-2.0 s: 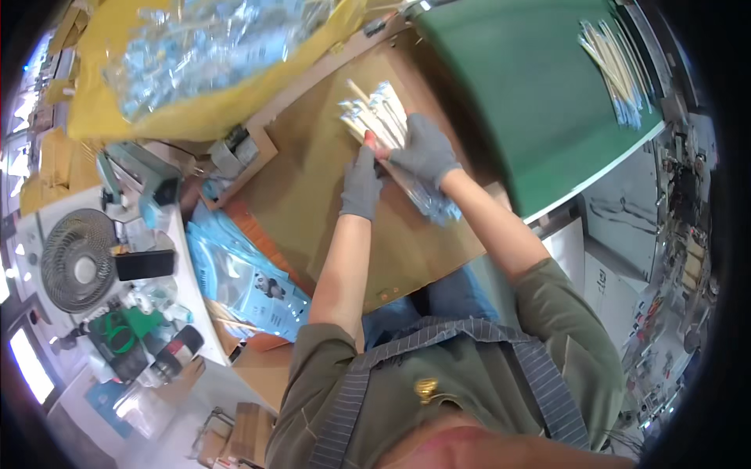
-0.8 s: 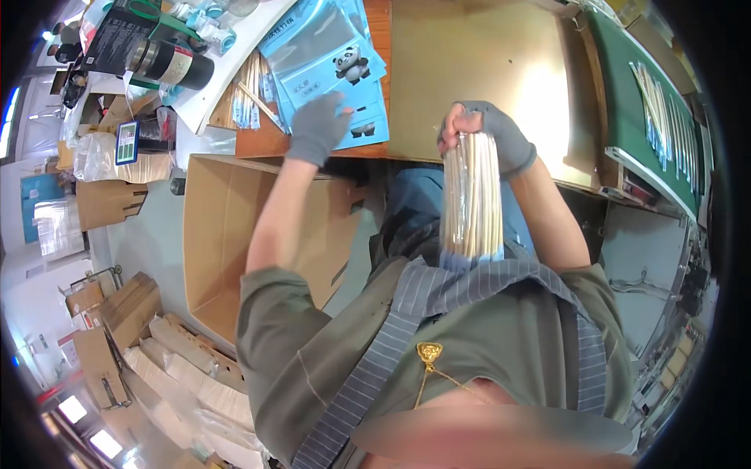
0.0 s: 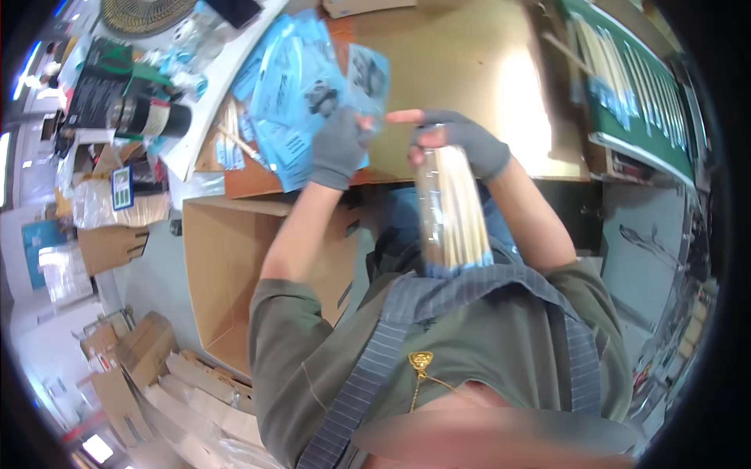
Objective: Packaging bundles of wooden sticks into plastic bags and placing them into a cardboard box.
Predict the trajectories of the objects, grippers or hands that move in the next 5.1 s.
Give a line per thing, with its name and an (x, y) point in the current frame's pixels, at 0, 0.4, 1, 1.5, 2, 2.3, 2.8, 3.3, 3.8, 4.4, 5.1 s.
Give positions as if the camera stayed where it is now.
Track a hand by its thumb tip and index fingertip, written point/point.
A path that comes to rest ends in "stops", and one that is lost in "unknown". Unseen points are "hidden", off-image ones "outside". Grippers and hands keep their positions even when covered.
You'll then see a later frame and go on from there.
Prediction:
bundle of wrapped wooden sticks: (449, 205) (455, 212) (470, 214) (466, 94) (378, 162) (221, 241) (294, 296) hidden hidden hidden hidden
blue panda plastic bag: (346, 100) (392, 116) (448, 169) (467, 97) (377, 180) (219, 276) (294, 296) hidden hidden hidden hidden
bundle of wrapped wooden sticks: hidden (552, 79) (552, 79) (552, 79) (552, 79) (552, 79) (552, 79) (552, 79) (507, 60) (486, 69) (486, 69)
left hand: (369, 124)/(358, 119) (421, 145)/(408, 141) (450, 254)/(443, 243) (420, 55)/(398, 67) (358, 154)/(351, 120) (233, 289)/(218, 265) (286, 324)/(285, 327) (312, 142)/(317, 131) (458, 73)/(435, 55) (463, 68)/(440, 48) (450, 69)/(428, 58)
right hand: (426, 140)/(393, 124) (437, 147)/(416, 133) (493, 232)/(475, 239) (540, 60)/(534, 52) (378, 218)/(353, 222) (318, 229)/(258, 153) (378, 146)/(360, 119) (482, 100)/(494, 66) (498, 61)/(509, 58) (512, 150)/(524, 140) (506, 146)/(520, 135)

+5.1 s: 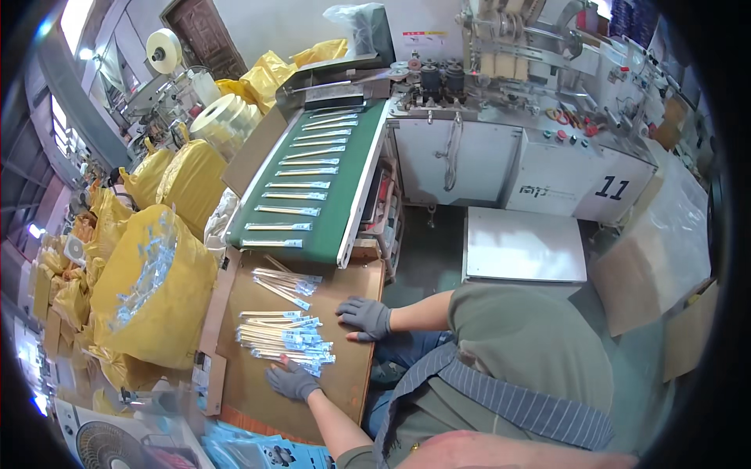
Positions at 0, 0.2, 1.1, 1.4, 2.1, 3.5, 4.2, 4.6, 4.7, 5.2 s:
bundle of wrapped wooden sticks: (285, 338) (285, 338) (285, 338) (285, 338) (279, 329) (365, 410) (373, 417) (375, 419) (376, 416) (392, 390)
blue panda plastic bag: (268, 467) (268, 467) (268, 467) (268, 467) (268, 467) (268, 467) (270, 468) (265, 468) (265, 462) (296, 425)
left hand: (282, 357)/(272, 367) (283, 356)/(272, 366) (286, 363)/(271, 370) (296, 355)/(270, 360) (299, 349)/(272, 357) (343, 417)/(336, 404) outside outside (296, 465)/(291, 468) (319, 403)/(314, 400)
right hand: (350, 337)/(343, 321) (350, 336)/(344, 320) (349, 335)/(336, 321) (310, 171)/(314, 151) (285, 291)/(269, 265) (321, 408)/(325, 413) (312, 408)/(327, 412) (315, 415)/(327, 420) (317, 416)/(318, 424) (334, 395)/(326, 400)

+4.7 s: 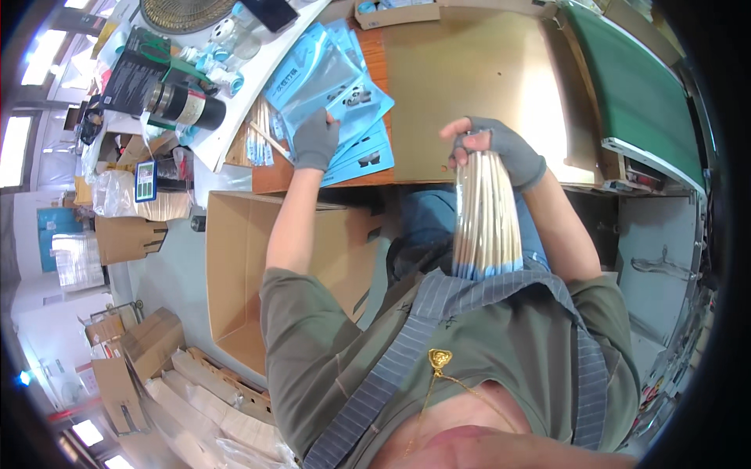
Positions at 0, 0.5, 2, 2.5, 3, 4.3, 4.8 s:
bundle of wrapped wooden sticks: (486, 211) (484, 213) (440, 161) (250, 272) (300, 261) hidden hidden
blue panda plastic bag: (326, 94) (406, 112) (438, 171) (251, 291) (300, 261) hidden hidden
blue panda plastic bag: hidden (479, 122) (411, 83) (411, 83) (447, 116) (459, 104) (365, 107)
left hand: (340, 126)/(332, 123) (445, 131)/(443, 124) (406, 118)/(460, 107) (246, 301)/(251, 280) (262, 237)/(268, 233) (421, 98)/(405, 74) (340, 119)/(323, 116)
right hand: (468, 138)/(447, 140) (467, 148)/(449, 138) (456, 156)/(438, 154) (466, 113)/(446, 79) (487, 172)/(486, 160) (523, 185)/(518, 179) (520, 153)/(518, 151)

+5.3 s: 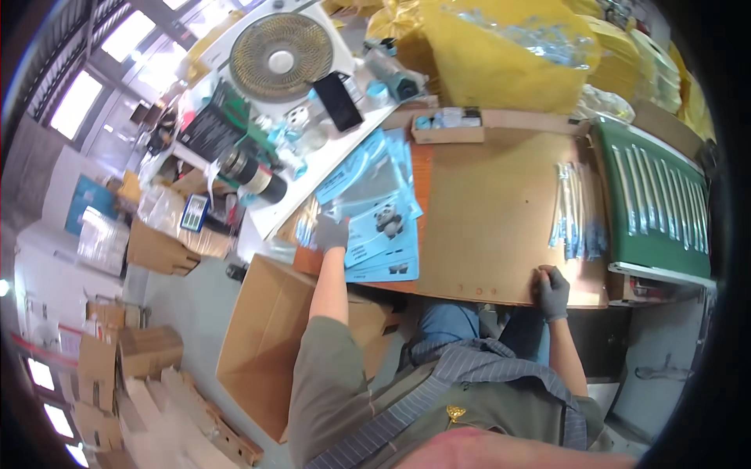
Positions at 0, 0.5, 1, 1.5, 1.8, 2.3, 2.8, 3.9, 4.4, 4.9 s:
blue panda plastic bag: (368, 211) (386, 199) stops
bundle of wrapped wooden sticks: (577, 211) (577, 211) (577, 211) (577, 211) (577, 211) (577, 211) (577, 211) (529, 203) (523, 204) (523, 204)
left hand: (347, 217)/(324, 213) (494, 223)/(473, 199) (481, 216)/(465, 195) (480, 214)/(463, 194) (492, 214)/(477, 194) (480, 215)/(462, 198) (484, 222)/(468, 201) (496, 205)/(485, 186) stops
right hand: (543, 271)/(539, 271) (533, 268)/(534, 264) (519, 261)/(522, 259) (515, 259)/(513, 264) (509, 264)/(506, 270) (499, 257)/(498, 262) (503, 270)/(500, 276) (546, 192)/(559, 190) (543, 263)/(551, 258) (542, 263)/(551, 258)

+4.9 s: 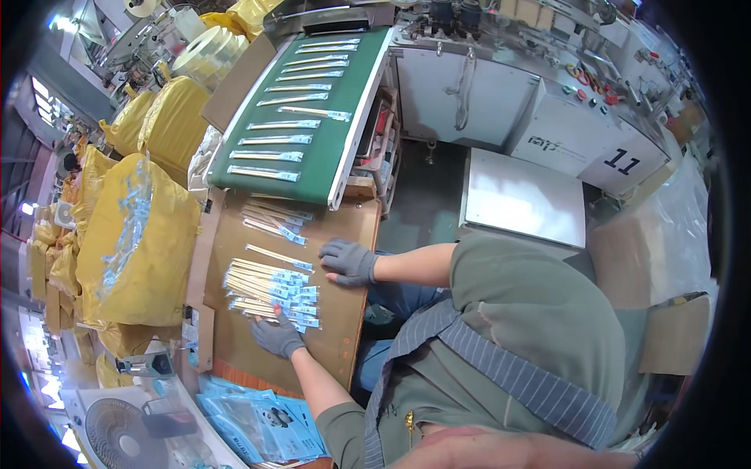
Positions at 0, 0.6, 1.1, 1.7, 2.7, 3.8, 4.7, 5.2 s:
bundle of wrapped wooden sticks: (271, 293) (271, 293) (271, 293) (271, 293) (274, 271) (291, 353) (367, 379) (370, 380)
left hand: (276, 307)/(255, 316) (273, 307)/(255, 317) (273, 308)/(252, 315) (284, 314)/(259, 319) (261, 293)/(262, 296) (323, 351)/(296, 331) (317, 431)/(306, 433) (304, 436)/(308, 440)
right hand: (331, 277)/(327, 265) (329, 278)/(326, 265) (330, 279)/(326, 267) (300, 90)/(314, 66) (244, 225)/(254, 200) (289, 376)/(253, 348) (309, 364)/(319, 364) (309, 365)/(321, 367)

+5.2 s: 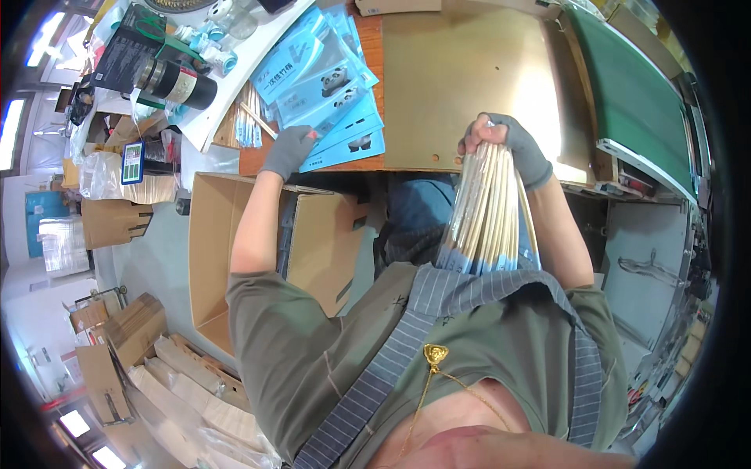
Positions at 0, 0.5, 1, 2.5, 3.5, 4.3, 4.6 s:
blue panda plastic bag: (311, 80) (355, 91) (392, 97) (461, 129) (296, 258) hidden hidden
bundle of wrapped wooden sticks: (486, 205) (489, 210) (483, 207) (461, 131) (304, 258) hidden hidden
blue panda plastic bag: (334, 111) (407, 79) (450, 97) (375, 97) stops
left hand: (318, 133)/(310, 138) (434, 105)/(415, 115) (458, 124)/(448, 124) (435, 90)/(470, 92) (278, 263)/(272, 265) (464, 139)/(460, 124) (497, 93)/(481, 76)
right hand: (488, 129)/(477, 143) (491, 136)/(480, 147) (489, 137)/(467, 119) (498, 93)/(486, 86) (485, 151)/(470, 119) (521, 176)/(538, 155) (562, 126)/(577, 109)

